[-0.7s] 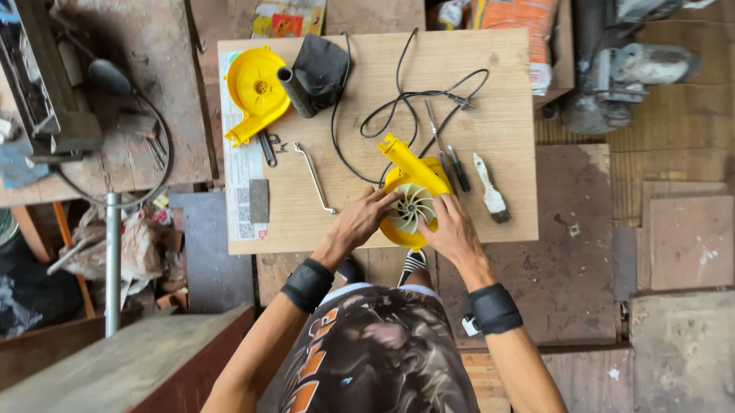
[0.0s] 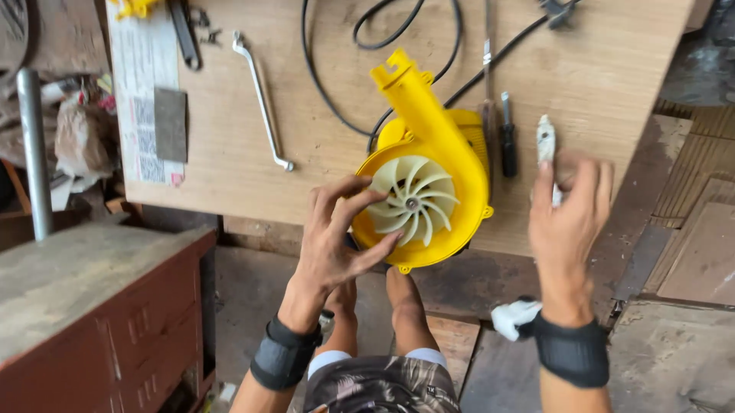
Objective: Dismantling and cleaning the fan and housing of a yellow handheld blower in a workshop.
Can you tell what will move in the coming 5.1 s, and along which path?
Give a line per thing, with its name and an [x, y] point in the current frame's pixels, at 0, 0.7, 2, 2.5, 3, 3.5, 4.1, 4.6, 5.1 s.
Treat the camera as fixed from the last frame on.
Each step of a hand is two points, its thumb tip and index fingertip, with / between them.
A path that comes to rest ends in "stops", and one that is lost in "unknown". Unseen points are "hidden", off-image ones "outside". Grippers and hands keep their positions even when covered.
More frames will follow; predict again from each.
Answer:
white-handled paintbrush: [547, 161] [452, 265] [465, 255] [547, 292] [471, 264] [482, 265] [493, 287] [461, 288] [480, 264]
left hand: [394, 230]/[378, 191] [403, 238]/[382, 178] [401, 240]/[380, 177] [404, 244]/[384, 180] [411, 241]/[386, 179] [409, 243]/[387, 179] [404, 241]/[390, 169] stops
right hand: [549, 168]/[567, 160] [431, 263]/[456, 247] [450, 236]/[482, 225] [530, 280]/[577, 280] [463, 253]/[502, 252] [483, 278]/[523, 278] [499, 284]/[540, 276] [448, 282]/[482, 279] [466, 260]/[502, 259]

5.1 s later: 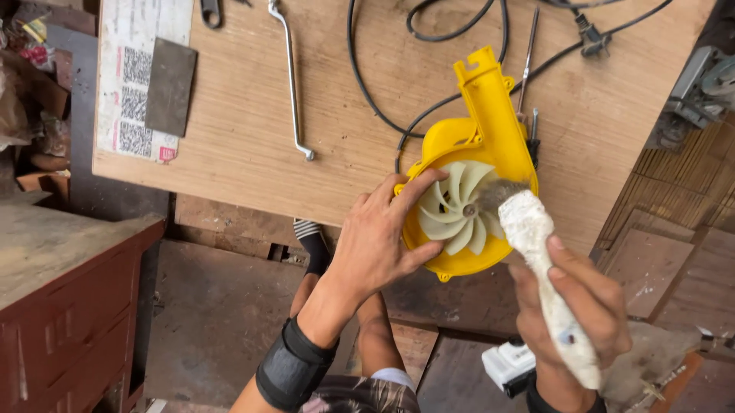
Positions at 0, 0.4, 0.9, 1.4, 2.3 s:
white-handled paintbrush: [546, 275] [539, 285] [539, 299] [572, 278] [563, 287]
right hand: [515, 270]/[562, 271] [511, 274]/[549, 271] [500, 299]/[539, 284] [536, 281]/[575, 266] [532, 283]/[568, 281]

